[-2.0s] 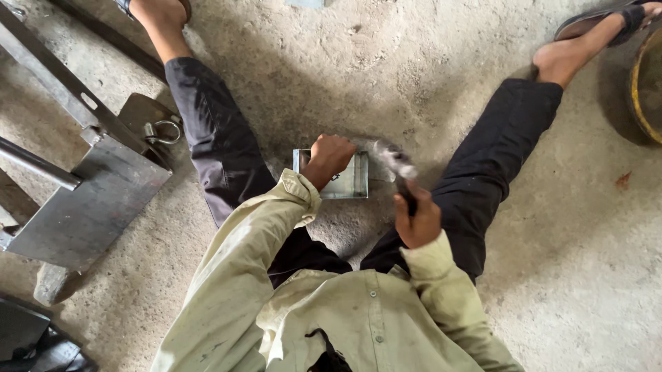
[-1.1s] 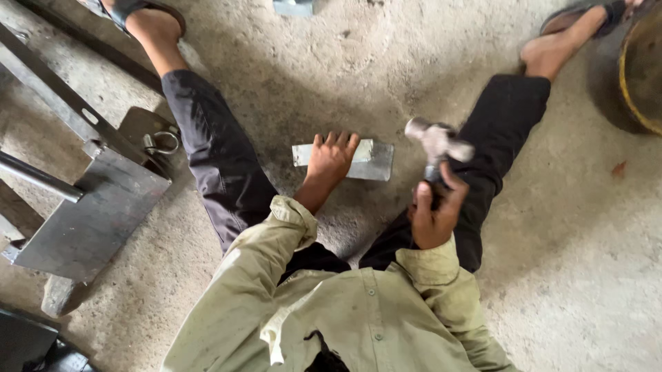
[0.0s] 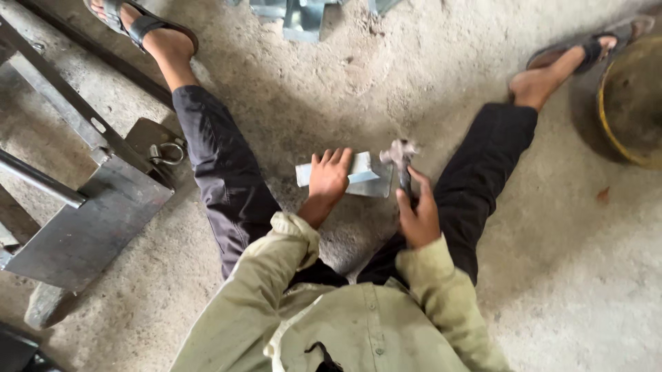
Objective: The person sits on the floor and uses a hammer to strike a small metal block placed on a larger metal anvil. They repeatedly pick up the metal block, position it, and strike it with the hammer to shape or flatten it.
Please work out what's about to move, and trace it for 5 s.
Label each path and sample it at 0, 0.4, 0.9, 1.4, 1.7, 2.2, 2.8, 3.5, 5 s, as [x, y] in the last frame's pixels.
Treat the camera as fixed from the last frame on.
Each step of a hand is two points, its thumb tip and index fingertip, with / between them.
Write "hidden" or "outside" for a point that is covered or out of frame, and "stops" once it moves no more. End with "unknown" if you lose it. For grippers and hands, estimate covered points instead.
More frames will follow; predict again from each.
ball-peen hammer: [403, 169] [382, 176] [351, 177] [407, 200] [390, 208] [381, 180] [370, 151] [355, 145] [404, 182]
small sheet-metal tray: [334, 170] [374, 165] [376, 164] [294, 159] [332, 181] [332, 174] [337, 176] [339, 178] [329, 168]
left hand: [344, 171]/[347, 152] [352, 178]/[343, 160] [356, 179]/[345, 156] [290, 157]/[269, 140] [338, 192]/[322, 160] [334, 188]/[323, 160] [342, 193]/[331, 165] [344, 196]/[333, 166] [311, 166]/[317, 150]
right hand: [399, 186]/[407, 164] [381, 213]/[396, 176] [352, 202]/[354, 172] [401, 221]/[409, 198] [389, 228]/[394, 207] [379, 202]/[385, 180] [367, 172]/[378, 155] [359, 161]/[361, 142] [400, 197]/[406, 180]

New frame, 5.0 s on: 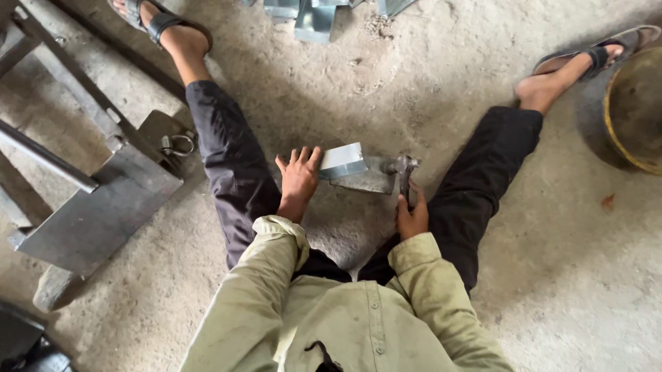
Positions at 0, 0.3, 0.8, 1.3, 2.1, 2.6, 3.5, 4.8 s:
ball-peen hammer: [404, 180] [423, 166] [427, 160] [407, 165] [410, 171] [423, 175] [410, 199] [387, 210]
small sheet-metal tray: [331, 163] [358, 163] [356, 163] [355, 163] [356, 165] [356, 164] [350, 161] [387, 159]
left hand: [313, 161]/[320, 145] [357, 162]/[362, 145] [357, 156]/[361, 144] [358, 156]/[360, 146] [358, 155]/[360, 147] [359, 156]/[361, 146] [374, 180]/[364, 173] [358, 159]/[368, 159]
right hand: [400, 195]/[407, 178] [416, 193]/[426, 174] [422, 181]/[434, 163] [405, 184]/[415, 166] [407, 192]/[416, 173] [420, 196]/[430, 177] [402, 216]/[417, 197] [388, 229]/[399, 215]

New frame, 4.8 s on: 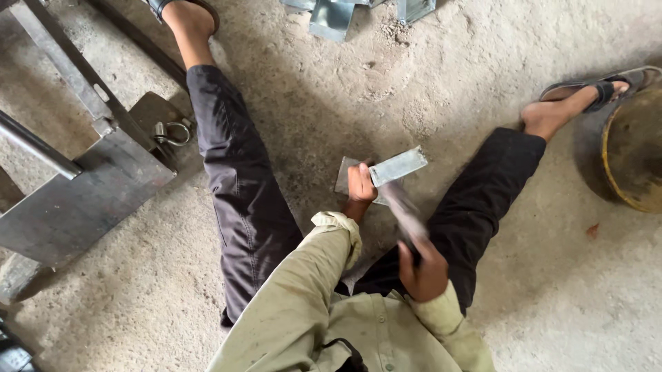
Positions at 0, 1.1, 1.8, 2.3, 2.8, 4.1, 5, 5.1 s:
ball-peen hammer: [409, 222] [411, 203] [400, 198] [403, 195] [406, 193] [385, 183] stops
small sheet-metal tray: [397, 167] [341, 167] [340, 175] [354, 175] [344, 176] [400, 145] stops
left hand: [367, 165]/[376, 165] [367, 176]/[365, 174] [320, 168]/[316, 149] [326, 176]/[342, 144] [317, 180]/[322, 148] [434, 149]/[424, 141] [430, 164]/[427, 135] [417, 162]/[422, 133]
right hand: [407, 242]/[420, 229] [401, 218]/[414, 209] [395, 212]/[403, 203] [394, 211]/[405, 198] [397, 212]/[409, 201] [379, 200]/[392, 178] [376, 197]/[385, 177] [377, 197]/[385, 178]

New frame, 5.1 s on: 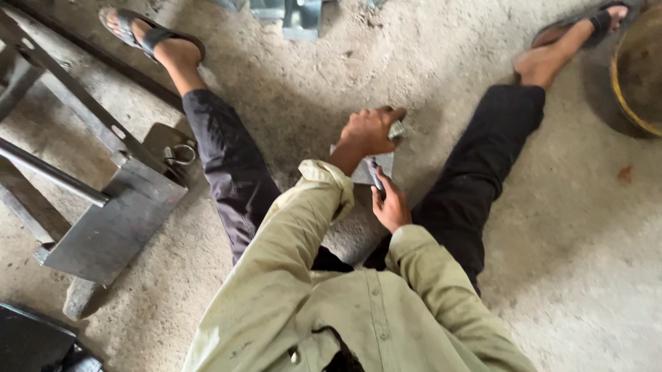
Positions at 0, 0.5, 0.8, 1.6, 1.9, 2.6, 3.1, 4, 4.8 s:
ball-peen hammer: [373, 169] [397, 174] [395, 169] [392, 171] [390, 169] [401, 166] [396, 165] [394, 173] [396, 175]
small sheet-metal tray: [383, 130] [329, 152] [341, 156] [337, 155] [341, 164] [341, 172] [342, 175] [338, 128] [356, 159]
left hand: [401, 144]/[402, 114] [299, 140]/[291, 126] [311, 148]/[299, 136] [351, 175]/[350, 171] [336, 160]/[322, 142] [320, 175]/[317, 148] [321, 175]/[318, 153] [350, 148]/[345, 143] [355, 138]/[354, 127]
right hand: [374, 187]/[377, 166] [392, 196]/[400, 178] [392, 194]/[402, 176] [389, 194]/[399, 174] [387, 194]/[397, 174] [393, 195]/[406, 177] [391, 191]/[401, 174] [390, 196]/[400, 177] [393, 197]/[403, 179]

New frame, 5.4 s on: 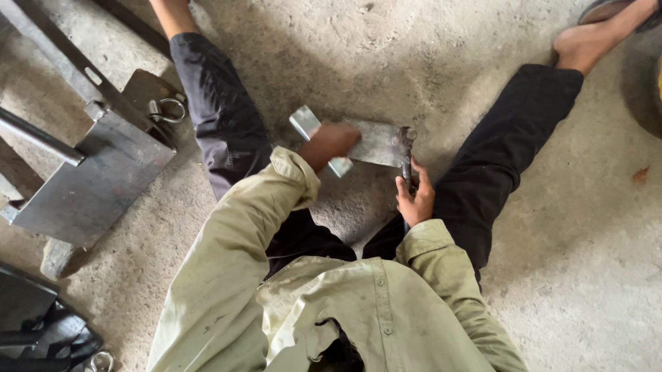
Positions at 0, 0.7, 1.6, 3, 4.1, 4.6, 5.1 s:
ball-peen hammer: [404, 155] [402, 155] [364, 174] [351, 171] [391, 163] [405, 157] [404, 151]
small sheet-metal tray: [320, 141] [331, 124] [357, 122] [352, 122] [346, 123] [306, 135] [335, 116]
left hand: [350, 145]/[355, 140] [340, 132]/[320, 117] [350, 136]/[344, 138] [342, 134]/[342, 142] [364, 123]/[337, 79] [300, 129]/[268, 104] [326, 132]/[285, 129]
right hand: [398, 178]/[410, 159] [395, 177]/[407, 160] [365, 201]/[371, 183] [357, 195]/[360, 177] [387, 182]/[398, 169] [401, 174]/[405, 164] [401, 169]/[406, 160]

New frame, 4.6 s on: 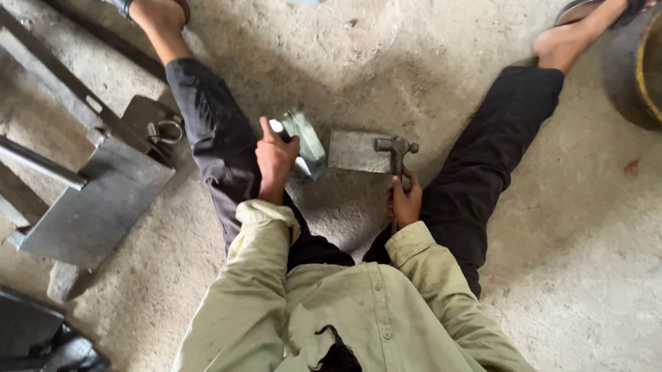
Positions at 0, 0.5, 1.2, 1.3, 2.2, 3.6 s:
small sheet-metal tray: [301, 145] [328, 125] [330, 128] [331, 126] [344, 144] [349, 149]
left hand: [295, 139]/[263, 117] [321, 142]/[281, 141] [356, 159]/[358, 145] [355, 159]/[358, 146] [355, 132]/[354, 121] [369, 121]/[359, 115]

